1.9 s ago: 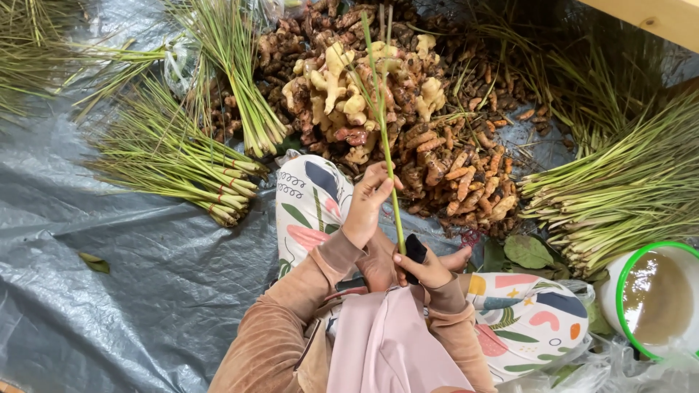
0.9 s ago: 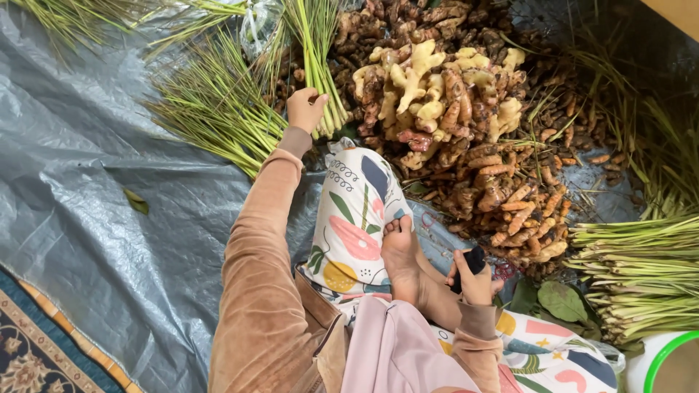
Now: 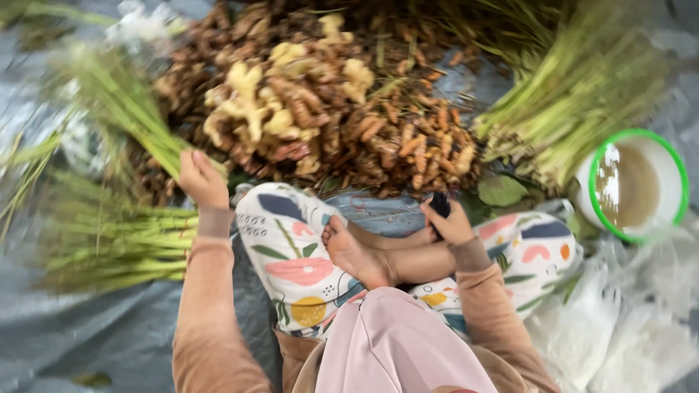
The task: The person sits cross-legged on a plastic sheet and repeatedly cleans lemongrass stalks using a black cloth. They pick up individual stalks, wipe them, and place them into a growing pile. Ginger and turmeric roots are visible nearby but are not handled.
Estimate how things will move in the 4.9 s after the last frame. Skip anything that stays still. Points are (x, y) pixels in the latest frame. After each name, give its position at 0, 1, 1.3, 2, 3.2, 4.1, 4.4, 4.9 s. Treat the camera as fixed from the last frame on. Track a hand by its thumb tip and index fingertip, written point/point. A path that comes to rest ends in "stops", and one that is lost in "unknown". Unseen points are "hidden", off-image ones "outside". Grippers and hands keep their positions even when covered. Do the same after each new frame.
black cloth: (439, 205) (567, 164) (554, 160) (565, 182) (438, 207) (513, 194) (535, 202) (508, 202)
lemongrass stalk: hidden hidden hidden (610, 141) (486, 128) (472, 220) (460, 231) (478, 172)
left hand: (192, 155)/(204, 158) (423, 240)/(427, 231) (422, 241)/(426, 233) (423, 240)/(428, 234) (417, 233)/(422, 230) (382, 263)/(380, 263) (362, 268)/(361, 269) (397, 239)/(395, 239)
right hand: (420, 205)/(426, 216) (565, 178)/(565, 178) (550, 169)/(552, 178) (553, 176)/(552, 183) (431, 199)/(408, 203) (529, 182)/(510, 187) (564, 191)/(545, 193) (554, 205)/(518, 163)

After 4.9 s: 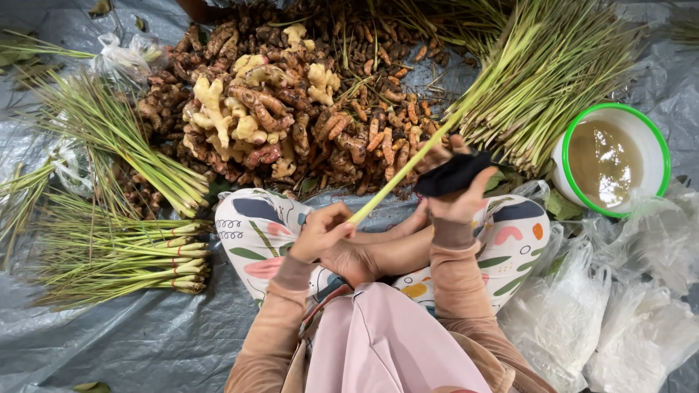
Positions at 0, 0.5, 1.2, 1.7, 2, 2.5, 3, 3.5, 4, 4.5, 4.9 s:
black cloth: (455, 175) (412, 192) (470, 182) (517, 183) (525, 188) (408, 193) (364, 221) (358, 224) (378, 221) (366, 240) (377, 244)
lemongrass stalk: (424, 151) (445, 123) (441, 204) (421, 222) (389, 187) (446, 144) (314, 157) (267, 183) (306, 161) (312, 162) (299, 160)
left hand: (356, 225)/(356, 225) (391, 217)/(390, 218) (372, 256)/(367, 255) (330, 258)/(329, 258) (318, 240)/(319, 240) (385, 226)/(384, 224) (347, 205)/(357, 190) (301, 207)/(317, 220) (337, 201)/(351, 216) (328, 196)/(339, 211) (311, 187)/(323, 199)
right hand: (497, 170)/(458, 136) (402, 183)/(383, 188) (481, 166)/(465, 160) (536, 170)/(524, 159) (561, 185)/(545, 165) (399, 183)/(387, 192) (357, 226)/(363, 226) (350, 225)/(365, 223) (373, 235)/(362, 211) (350, 253)/(369, 263) (363, 256)/(378, 260)

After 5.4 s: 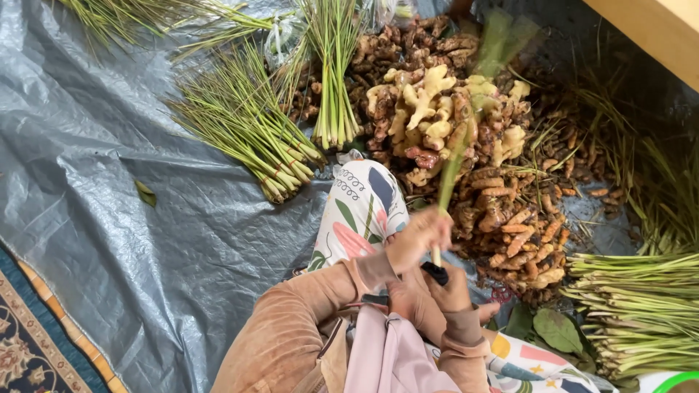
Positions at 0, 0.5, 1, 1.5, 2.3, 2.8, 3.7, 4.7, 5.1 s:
black cloth: (436, 272) (469, 275) (449, 261) (429, 272) (458, 254) (422, 267) (438, 256) (680, 388) (637, 369)
lemongrass stalk: (457, 153) (320, 82) (479, 159) (450, 158) (492, 183) (346, 72) (328, 53) hidden hidden
left hand: (437, 212)/(445, 227) (332, 120)/(338, 106) (456, 242)/(460, 234) (447, 234)/(448, 238) (467, 224)/(472, 237) (355, 106)/(362, 114) (333, 79)/(333, 88) (458, 291)/(458, 290) (459, 293)/(459, 293)
right hand: (427, 264)/(435, 283) (459, 260)/(449, 277) (476, 239)/(448, 229) (419, 261)/(414, 272) (461, 249)/(437, 260) (407, 260)/(408, 274) (429, 242)/(426, 254) (661, 377)/(659, 377) (627, 372)/(620, 374)

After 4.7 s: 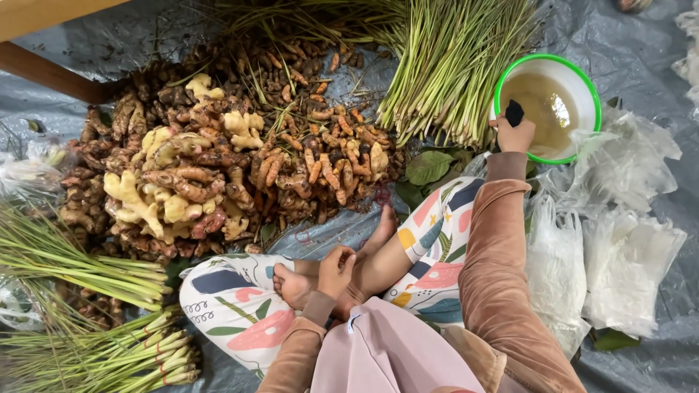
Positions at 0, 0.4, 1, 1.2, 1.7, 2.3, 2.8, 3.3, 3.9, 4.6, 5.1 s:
black cloth: (513, 112) (493, 127) (472, 119) (470, 106) (451, 108) (376, 212) (354, 245) (346, 216) (356, 217) (422, 176) (472, 168)
lemongrass stalk: hidden hidden hidden hidden hidden (408, 145) (366, 162) (361, 141) (379, 157) (393, 209) (369, 214)
left hand: (354, 255)/(353, 254) (357, 253)/(358, 252) (354, 252)/(355, 252) (352, 251)/(354, 251) (352, 251)/(354, 252) (344, 245)/(353, 237) (343, 241)/(346, 230) (350, 238)/(354, 231) (349, 242)/(354, 241) (331, 270)/(334, 270) (306, 273)/(313, 273)
right hand: (501, 120)/(501, 121) (491, 136)/(492, 141) (463, 126)/(481, 115) (464, 116)/(477, 106) (437, 120)/(450, 112) (358, 221)/(368, 213) (351, 256)/(353, 237) (353, 213)/(348, 186) (339, 219)/(335, 217) (417, 165)/(408, 157) (494, 156)/(481, 143)

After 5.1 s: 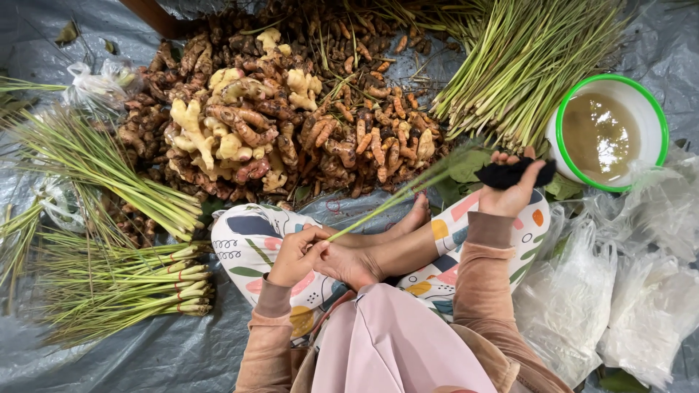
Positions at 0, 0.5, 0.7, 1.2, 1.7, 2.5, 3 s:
black cloth: (513, 174) (399, 201) (380, 211) (409, 193) (451, 179) (504, 177) (389, 198)
lemongrass stalk: (402, 195) (422, 162) (419, 157) (423, 180) (422, 196) (412, 205) (424, 143)
left hand: (329, 240)/(335, 242) (368, 226)/(373, 227) (370, 226)/(374, 226) (366, 230)/(368, 230) (345, 236)/(346, 234) (333, 238)/(335, 236) (365, 214)/(367, 213)
right hand: (540, 165)/(528, 150) (437, 187)/(395, 165) (391, 201)/(373, 186) (414, 179)/(403, 173) (467, 163)/(457, 149) (533, 169)/(524, 152) (421, 192)/(398, 170)

